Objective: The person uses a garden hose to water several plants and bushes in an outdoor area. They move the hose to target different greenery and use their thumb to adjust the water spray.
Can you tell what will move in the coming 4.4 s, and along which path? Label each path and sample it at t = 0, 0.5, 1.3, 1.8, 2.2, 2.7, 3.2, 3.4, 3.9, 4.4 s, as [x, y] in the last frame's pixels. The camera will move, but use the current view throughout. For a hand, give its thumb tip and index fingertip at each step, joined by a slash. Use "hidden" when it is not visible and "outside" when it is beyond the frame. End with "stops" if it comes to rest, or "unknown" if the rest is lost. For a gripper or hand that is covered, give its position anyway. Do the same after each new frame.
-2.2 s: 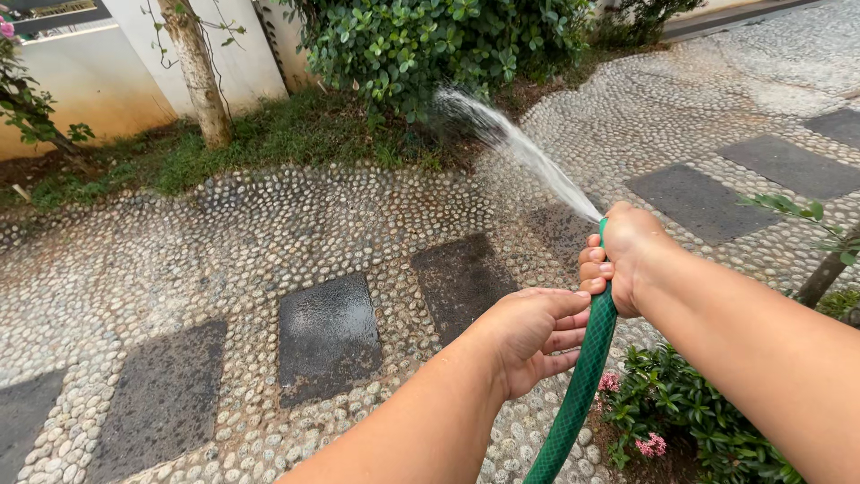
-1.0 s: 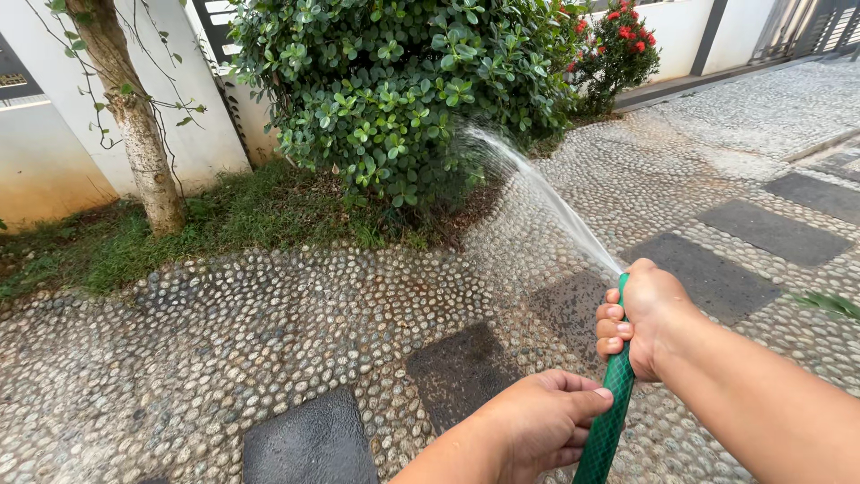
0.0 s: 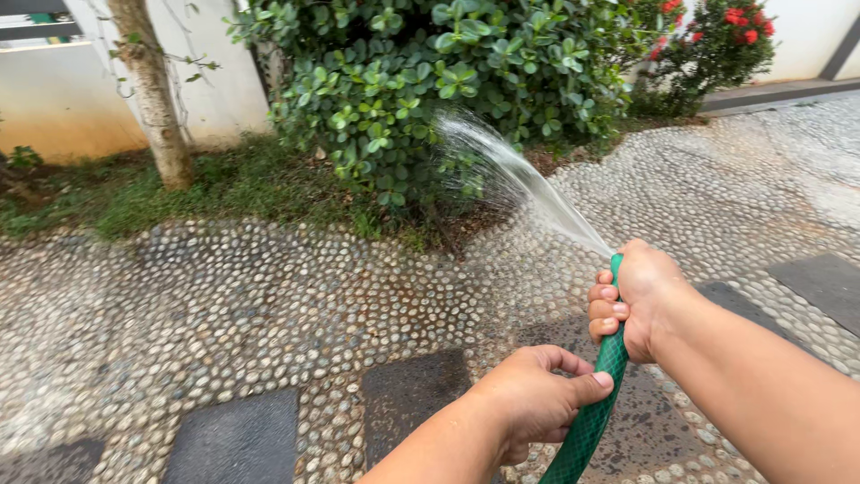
green garden hose: [601, 390] [663, 322] [666, 231] [664, 198] [585, 201] [562, 201] [515, 188] [500, 185] [494, 184] [494, 189]
left hand: [607, 383]/[594, 386] [678, 303]/[666, 308] [674, 215]/[667, 221] [670, 179]/[661, 185] [587, 178]/[578, 184] [557, 183]/[552, 192] [514, 169]/[503, 178] [498, 172]/[487, 180] [491, 162]/[483, 170] [491, 169]/[485, 176]
right hand: [618, 256]/[607, 275] [688, 203]/[677, 215] [681, 140]/[673, 149] [648, 116]/[648, 127] [557, 119]/[560, 127] [516, 124]/[523, 133] [464, 112]/[473, 122] [453, 108]/[462, 118] [445, 100]/[455, 112] [444, 106]/[453, 118]

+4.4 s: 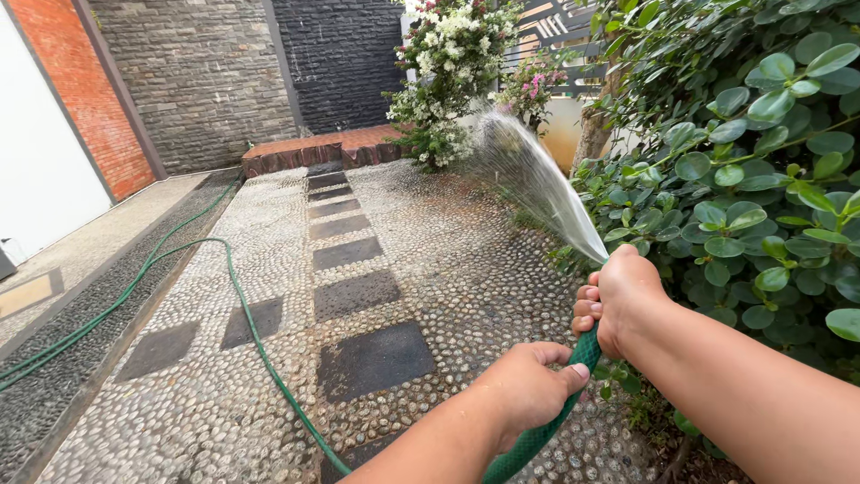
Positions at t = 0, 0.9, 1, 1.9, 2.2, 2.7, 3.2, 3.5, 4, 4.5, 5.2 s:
green garden hose: [567, 401] [577, 449] [584, 465] outside outside hidden hidden hidden hidden hidden hidden
left hand: [584, 375]/[585, 379] [595, 423]/[596, 432] [604, 443]/[602, 463] outside outside unknown
right hand: [620, 261]/[600, 279] [634, 316]/[619, 327] [646, 331]/[629, 343] outside outside unknown

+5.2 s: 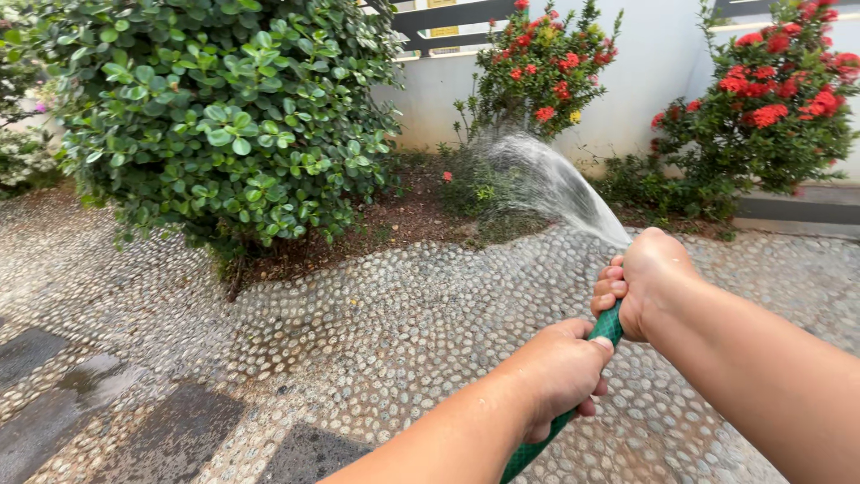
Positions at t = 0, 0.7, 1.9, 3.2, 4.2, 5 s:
green garden hose: [605, 333] [658, 292] [668, 256] [728, 337] [803, 348] outside
left hand: [608, 344]/[612, 351] [661, 300]/[665, 313] [673, 264]/[677, 273] [793, 301]/[798, 290] outside outside
right hand: [637, 256]/[624, 260] [709, 213]/[692, 218] [725, 164]/[703, 175] outside outside outside

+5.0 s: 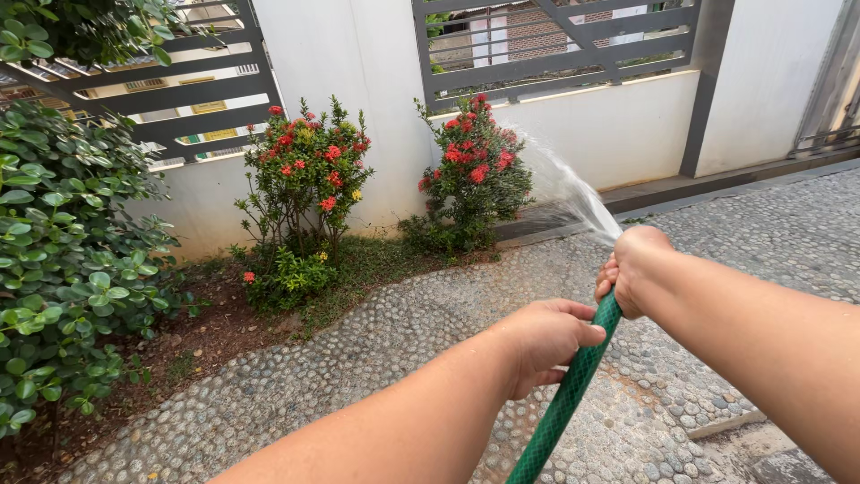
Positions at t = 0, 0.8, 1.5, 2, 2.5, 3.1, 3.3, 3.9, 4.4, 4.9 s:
green garden hose: [585, 366] [530, 372] [386, 389] [388, 388] [466, 331] [459, 342] [465, 339] [559, 362] [619, 434] [589, 447]
left hand: [602, 337]/[601, 319] [530, 353]/[528, 341] [375, 364]/[373, 354] [377, 366]/[379, 357] [467, 299]/[466, 286] [451, 319]/[454, 309] [455, 317]/[459, 305] [564, 332]/[570, 321] [623, 399]/[633, 388] [609, 391]/[613, 383]
right hand: [635, 250]/[623, 255] [535, 273]/[522, 277] [366, 279]/[355, 287] [372, 271]/[363, 287] [487, 206]/[476, 212] [464, 225]/[451, 239] [474, 220]/[462, 234] [611, 251]/[597, 250] [663, 313]/[651, 311] [655, 288]/[638, 301]

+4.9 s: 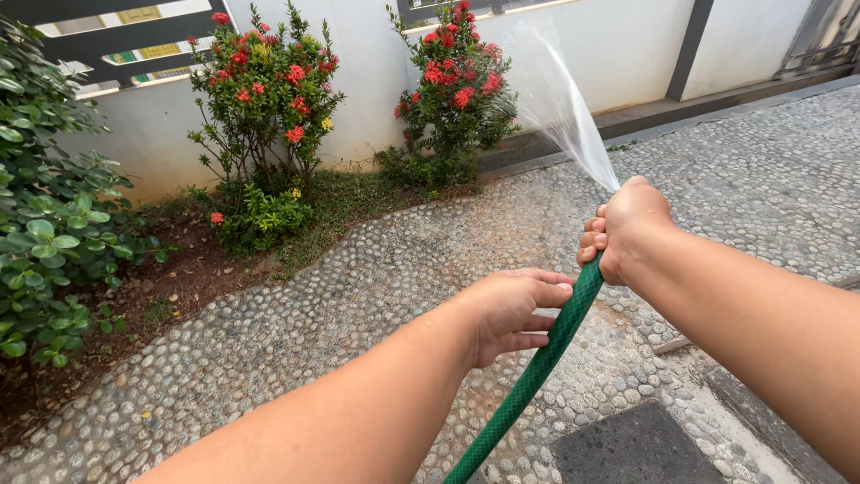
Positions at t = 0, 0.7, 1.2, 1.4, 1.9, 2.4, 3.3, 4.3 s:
green garden hose: [554, 346] [463, 337] [395, 351] [405, 350] [495, 332] [479, 322] [299, 266] [371, 275]
left hand: [574, 294]/[579, 287] [438, 266]/[457, 279] [326, 265]/[353, 280] [322, 241]/[335, 242] [468, 208]/[478, 213] [432, 198]/[444, 200] [187, 176]/[215, 175] [261, 192]/[268, 199]
right hand: [626, 196]/[609, 210] [458, 195]/[452, 210] [364, 221]/[358, 237] [378, 218]/[371, 235] [506, 194]/[495, 211] [469, 175]/[463, 198] [230, 144]/[235, 168] [326, 201]/[332, 211]

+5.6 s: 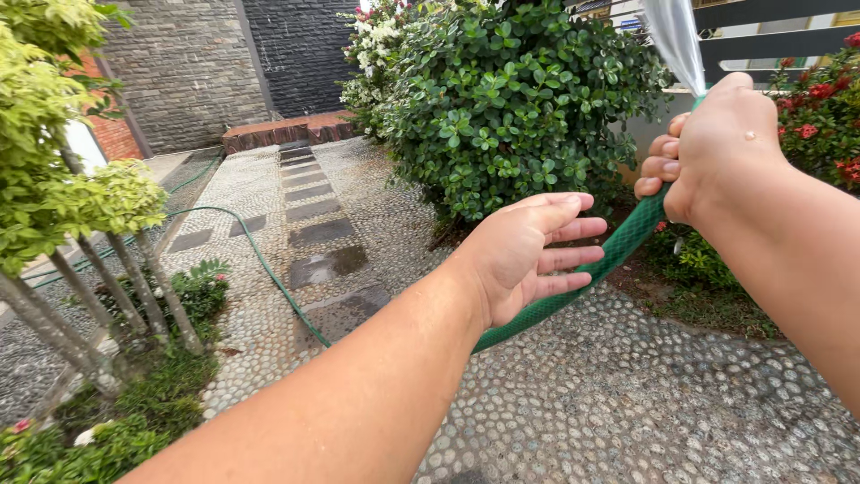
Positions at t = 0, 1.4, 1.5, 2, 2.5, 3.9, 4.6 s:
green garden hose: [585, 280] [763, 266] [747, 273] [687, 300] [712, 340] [739, 473] outside
left hand: [576, 200]/[591, 202] [772, 33]/[786, 50] [755, 43]/[773, 58] [681, 75]/[702, 88] [675, 134]/[698, 144] [642, 234]/[657, 233] [599, 262]/[619, 260]
right hand: [724, 97]/[695, 125] outside outside outside outside/[844, 135] [816, 275]/[796, 298] [833, 324]/[799, 348]

